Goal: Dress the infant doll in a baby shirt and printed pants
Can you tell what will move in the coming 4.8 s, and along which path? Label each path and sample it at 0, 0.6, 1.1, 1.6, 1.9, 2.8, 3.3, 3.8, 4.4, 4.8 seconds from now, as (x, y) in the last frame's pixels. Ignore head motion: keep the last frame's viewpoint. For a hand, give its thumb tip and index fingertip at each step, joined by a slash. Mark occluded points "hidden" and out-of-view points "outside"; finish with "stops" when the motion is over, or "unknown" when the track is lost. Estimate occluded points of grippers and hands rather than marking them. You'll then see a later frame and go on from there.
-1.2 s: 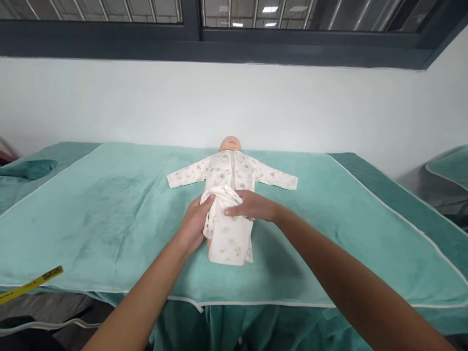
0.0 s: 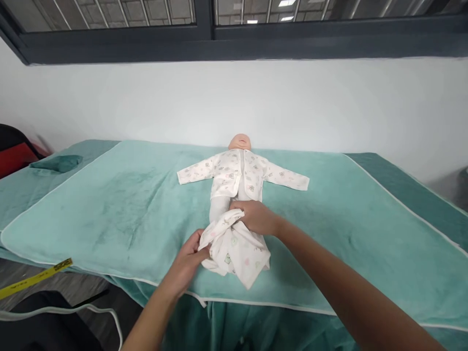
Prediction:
white printed baby pants: (235, 250) (223, 237) (228, 230) (230, 228) (230, 228) (230, 233) (231, 227) (233, 215) stops
white long-sleeved baby shirt: (240, 174) (240, 174) (240, 174) (238, 169) (240, 169) (239, 161) stops
left hand: (216, 247)/(214, 243) (210, 207)/(210, 201) (210, 198)/(210, 193) (221, 189)/(224, 181) (224, 183)/(222, 184) (210, 197)/(215, 203) (217, 189)/(215, 193) (222, 165)/(218, 167) (223, 177)/(225, 177) (218, 184)/(222, 182)
right hand: (235, 221)/(232, 220) (229, 220)/(231, 216) (232, 202)/(232, 200) (250, 187)/(254, 180) (257, 183)/(259, 188) (252, 219)/(252, 219) (256, 202)/(253, 197) (255, 170)/(251, 170) (258, 176)/(257, 174) unknown

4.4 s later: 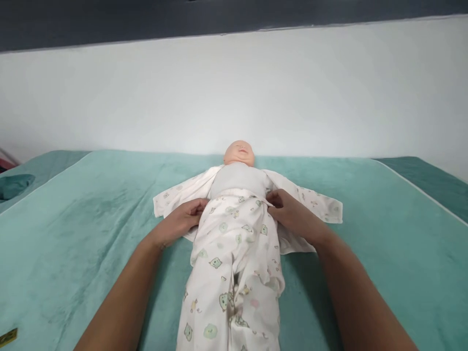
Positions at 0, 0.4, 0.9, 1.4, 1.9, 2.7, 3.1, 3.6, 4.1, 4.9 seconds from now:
white printed baby pants: (234, 268) (236, 272) (239, 268) (245, 263) (243, 261) (237, 264) (241, 261) (243, 261) (240, 262) (241, 264)
left hand: (213, 217)/(217, 212) (205, 229)/(212, 222) (210, 215)/(204, 217) (207, 206)/(206, 215) (209, 208)/(215, 211) (201, 197)/(217, 200) (203, 213)/(210, 206) (211, 220)/(211, 213) (212, 209)/(205, 206) (214, 208)/(220, 201)

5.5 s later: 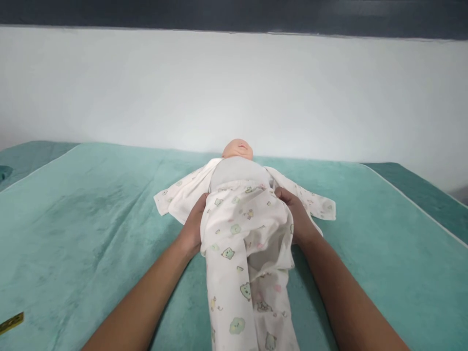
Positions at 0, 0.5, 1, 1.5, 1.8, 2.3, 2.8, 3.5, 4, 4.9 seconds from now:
white printed baby pants: (247, 261) (242, 264) (245, 267) (242, 257) (248, 251) (246, 251) (244, 257) (243, 254) (242, 250) (241, 264)
left hand: (224, 208)/(221, 204) (213, 204)/(211, 200) (215, 205)/(210, 208) (217, 174)/(212, 180) (220, 173)/(217, 177) (211, 173)/(210, 175) (206, 197)/(211, 190) (203, 227)/(207, 223) stops
right hand: (266, 205)/(280, 207) (263, 203)/(263, 200) (269, 195)/(268, 194) (259, 177)/(265, 180) (257, 173)/(261, 177) (254, 167)/(257, 173) (273, 196)/(269, 190) outside outside outside

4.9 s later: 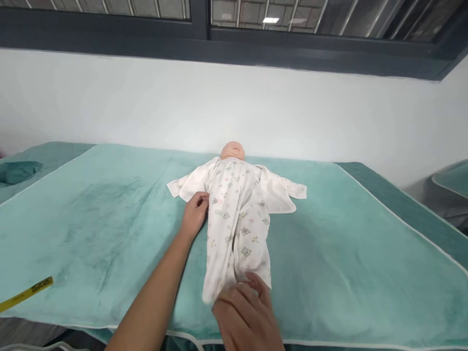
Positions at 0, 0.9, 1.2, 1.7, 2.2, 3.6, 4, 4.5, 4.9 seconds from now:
left hand: (208, 201)/(211, 201) (209, 199)/(211, 201) (213, 196)/(210, 204) (212, 192)/(208, 202) (197, 192)/(194, 200) (208, 205)/(208, 206) (231, 293)/(233, 265) (220, 289)/(217, 276) (220, 296)/(221, 285)
right hand: (229, 307)/(220, 320) (273, 318)/(274, 320) (251, 183)/(249, 181) (227, 163)/(229, 162) (219, 160)/(222, 160) (249, 176)/(248, 171) (254, 293)/(237, 272) (232, 284)/(223, 283) (238, 303)/(232, 311)

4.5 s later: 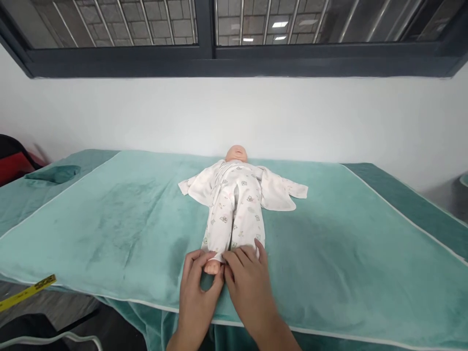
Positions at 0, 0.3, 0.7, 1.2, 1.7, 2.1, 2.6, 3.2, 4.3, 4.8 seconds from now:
white printed baby pants: (235, 212) (235, 216) (234, 222) (229, 221) (236, 221) (235, 224) (237, 229) stops
white long-sleeved baby shirt: (240, 185) (240, 185) (240, 185) (240, 185) (240, 185) (240, 185) (240, 189) (238, 188) (230, 189) (237, 187)
left hand: (218, 268)/(217, 257) (219, 274)/(220, 265) (194, 233)/(196, 229) unknown
right hand: (229, 265)/(221, 263) (233, 280)/(228, 285) (267, 233)/(257, 225) (255, 203)/(251, 201) (261, 215)/(251, 217) (270, 218)/(260, 220) (286, 226)/(277, 220) (263, 173)/(264, 178) (220, 168)/(224, 168) (229, 167)/(224, 166)

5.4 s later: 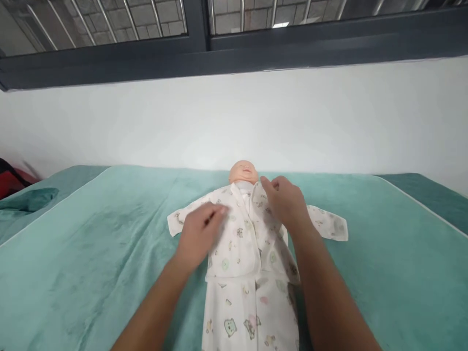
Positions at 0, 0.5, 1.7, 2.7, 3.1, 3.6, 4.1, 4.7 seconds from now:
left hand: (225, 213)/(232, 218) (241, 185)/(248, 190) (247, 185)/(247, 184) (243, 185)/(241, 187) (244, 185)/(240, 181) (243, 187)/(240, 183) (245, 205)/(247, 206) (239, 199)/(237, 203)
right hand: (261, 181)/(268, 193) (251, 188)/(257, 195) (252, 184)/(250, 183) (245, 196)/(237, 203) (250, 206)/(237, 200) (255, 199)/(248, 197) (252, 209)/(255, 207) (258, 204)/(257, 208)

